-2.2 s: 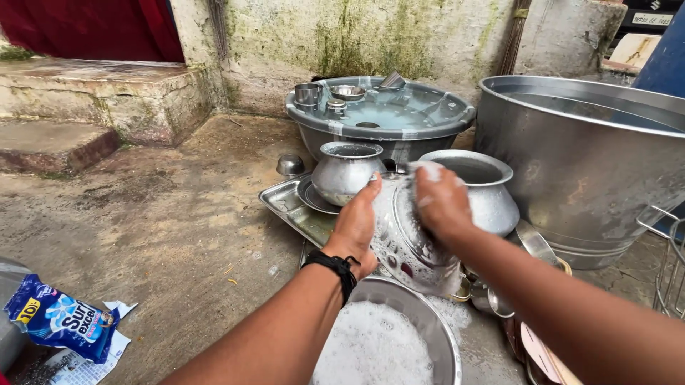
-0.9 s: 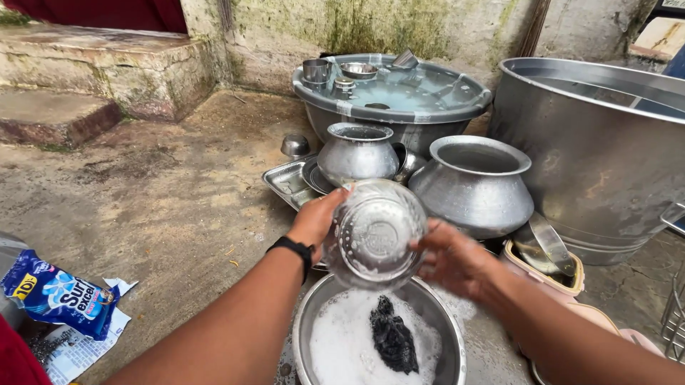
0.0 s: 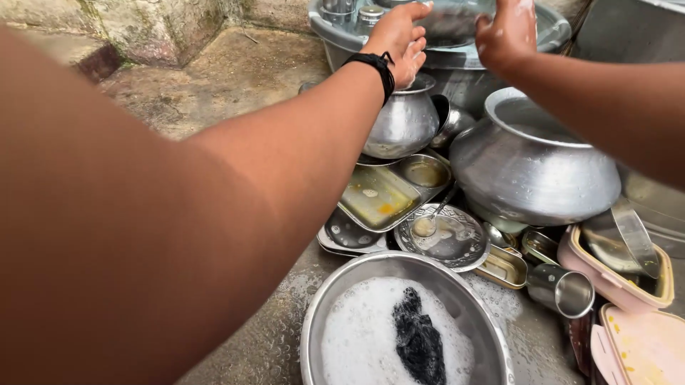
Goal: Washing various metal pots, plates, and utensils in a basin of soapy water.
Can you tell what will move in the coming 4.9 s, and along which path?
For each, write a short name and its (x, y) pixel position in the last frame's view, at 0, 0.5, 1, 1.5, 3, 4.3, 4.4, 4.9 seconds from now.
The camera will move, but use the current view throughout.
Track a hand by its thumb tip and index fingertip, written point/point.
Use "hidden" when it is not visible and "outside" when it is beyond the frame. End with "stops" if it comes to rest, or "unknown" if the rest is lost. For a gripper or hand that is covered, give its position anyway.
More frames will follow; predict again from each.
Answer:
steel plate with patterned rim: (442, 237) (442, 237) (439, 237) (371, 238) (379, 205) (443, 320) (455, 303) (393, 203)
black scrubber: (418, 338) (418, 338) (418, 338) (418, 338) hidden hidden (488, 205) (351, 266)
steel ladle spoon: (431, 218) (431, 218) (447, 225) (451, 233) stops
left hand: (426, 9)/(419, 23) (408, 153)/(421, 156) (389, 208)/(404, 216) (360, 215)/(369, 206) (353, 146)/(355, 153) (457, 230)/(454, 215) (458, 204)/(453, 197) (356, 142)/(355, 150)
right hand: (485, 19)/outside (466, 236)/(461, 215) (496, 225)/(498, 228) (431, 268)/(431, 271) (385, 262)/(370, 239) (476, 163)/(503, 177) (495, 152)/(513, 153) (335, 268)/(346, 202)

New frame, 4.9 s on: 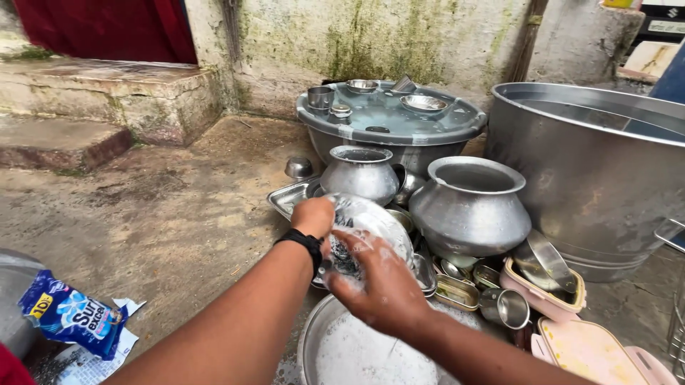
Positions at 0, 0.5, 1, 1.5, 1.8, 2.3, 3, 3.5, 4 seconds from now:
steel plate with patterned rim: (369, 235) (409, 238) (420, 238) (433, 235) (431, 231) (427, 224) (416, 216) (399, 192) (406, 220)
black scrubber: (344, 255) (465, 186) (463, 191) (460, 196) (461, 190) (453, 189) (447, 189) (442, 188) (411, 194)
left hand: (341, 197)/(340, 204) (391, 228)/(394, 218) (401, 188)/(407, 209) (413, 178)/(418, 203) (422, 178)/(405, 207) (416, 158)/(419, 184) (359, 168)/(372, 180) (365, 148)/(375, 175) (394, 155)/(382, 197)
right hand: (332, 276)/(337, 232) (445, 199)/(445, 193) (423, 189)/(425, 188) (464, 177)/(465, 189) (470, 169)/(463, 180) (460, 178)/(459, 160) (378, 194)/(385, 172) (451, 189)/(449, 186) (414, 163)/(412, 153)

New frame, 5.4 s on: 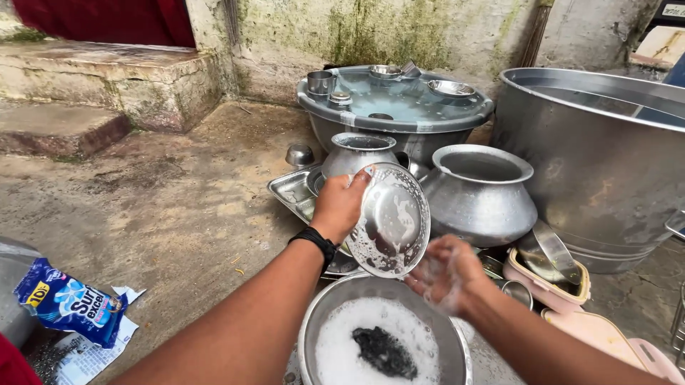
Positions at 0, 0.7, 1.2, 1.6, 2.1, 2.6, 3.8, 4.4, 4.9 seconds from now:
steel plate with patterned rim: (386, 220) (383, 154) (364, 103) (357, 61) stops
black scrubber: (383, 352) (383, 352) (383, 352) (383, 352) (383, 352) (383, 352) (365, 330) hidden hidden
small steel pot: hidden hidden (404, 167) (402, 173) (400, 178) (387, 176) (366, 274) (370, 266) (423, 208)
left hand: (367, 173)/(362, 196) (368, 134)/(377, 166) (379, 103)/(385, 106) (374, 141)/(384, 144) (366, 171)/(371, 174) (367, 181)/(365, 184) (362, 233)/(355, 238) (363, 216)/(358, 223) (382, 109)/(400, 126)
right hand: (431, 243)/(422, 242) (420, 184)/(407, 190) (415, 110)/(410, 112) (404, 150)/(396, 153) (401, 197)/(404, 196) (399, 205)/(387, 203) (393, 327)/(388, 302) (376, 233)/(382, 218) (420, 157)/(396, 184)

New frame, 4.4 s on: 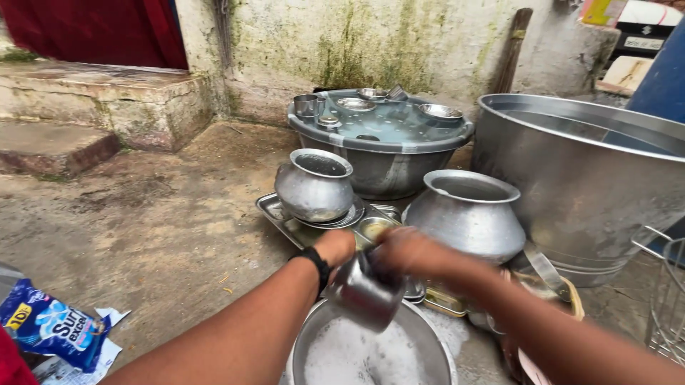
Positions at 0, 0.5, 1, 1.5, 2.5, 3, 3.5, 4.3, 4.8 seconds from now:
small steel pot: (367, 291) (422, 235) (421, 232) (421, 230) (450, 231) (446, 193) (415, 212) (433, 242) (407, 239)
left hand: (359, 238)/(355, 245) (380, 136)/(397, 151) (381, 127)/(395, 174) (377, 132)/(392, 130) (413, 123)/(425, 172) (385, 120)/(393, 156) (365, 171)/(371, 199) (381, 200)/(384, 212) (396, 137)/(388, 188)
right hand: (374, 259)/(379, 243) (417, 183)/(393, 209) (411, 173)/(395, 202) (409, 162)/(389, 198) (435, 170)/(420, 199) (441, 153)/(407, 186) (459, 173)/(451, 169) (424, 177)/(415, 191) (384, 245)/(409, 168)

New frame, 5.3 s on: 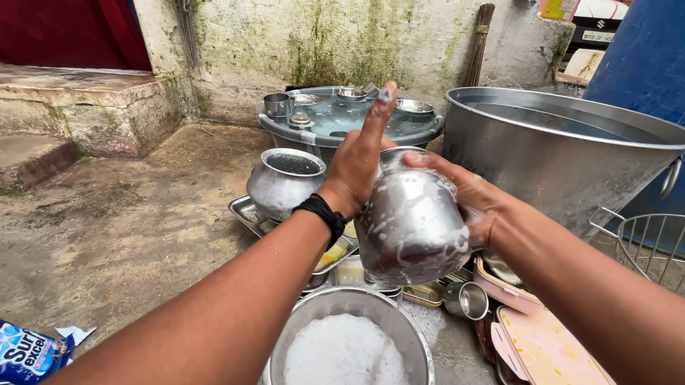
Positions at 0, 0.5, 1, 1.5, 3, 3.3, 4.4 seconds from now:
black scrubber: hidden hidden hidden (389, 257) (387, 276) (357, 276) (366, 348)
small steel pot: (412, 219) (413, 214) (411, 225) (374, 212) (353, 239) (330, 249) (365, 284)
left hand: (388, 139)/(397, 96) (383, 119)/(377, 171) (383, 114)/(386, 175) (332, 140)/(335, 177) (310, 215)/(331, 227) (338, 233)/(350, 252) (381, 291)/(343, 246)
right hand: (407, 156)/(388, 182) (409, 156)/(386, 179) (406, 162)/(393, 186) (405, 179)/(374, 208) (386, 250)/(377, 249) (359, 248)/(352, 251) (345, 322)/(344, 321)

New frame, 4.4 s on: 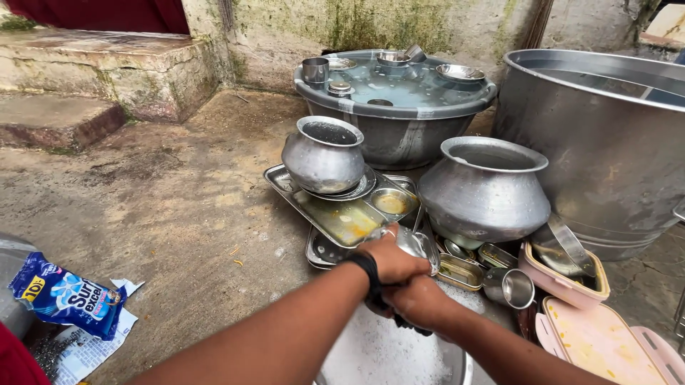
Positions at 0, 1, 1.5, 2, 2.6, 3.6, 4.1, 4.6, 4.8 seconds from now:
small steel pot: (407, 257) (385, 323) (376, 316) (397, 326) (402, 332) (371, 235) (389, 229) (381, 213) (384, 219)
left hand: (424, 264)/(384, 217) (384, 375)/(375, 301) (360, 360)/(381, 281) (360, 371)/(409, 303) (366, 375)/(408, 300) (363, 188)/(389, 224) (371, 175)/(396, 201) (360, 160)/(383, 185) (353, 173)/(374, 203)
right hand: (385, 293)/(383, 292) (412, 344)/(405, 327) (384, 372)/(368, 352) (376, 382)/(362, 365) (374, 375)/(364, 359) (360, 278)/(369, 272) (373, 220)/(365, 211) (378, 217)/(366, 210) (366, 265)/(354, 247)

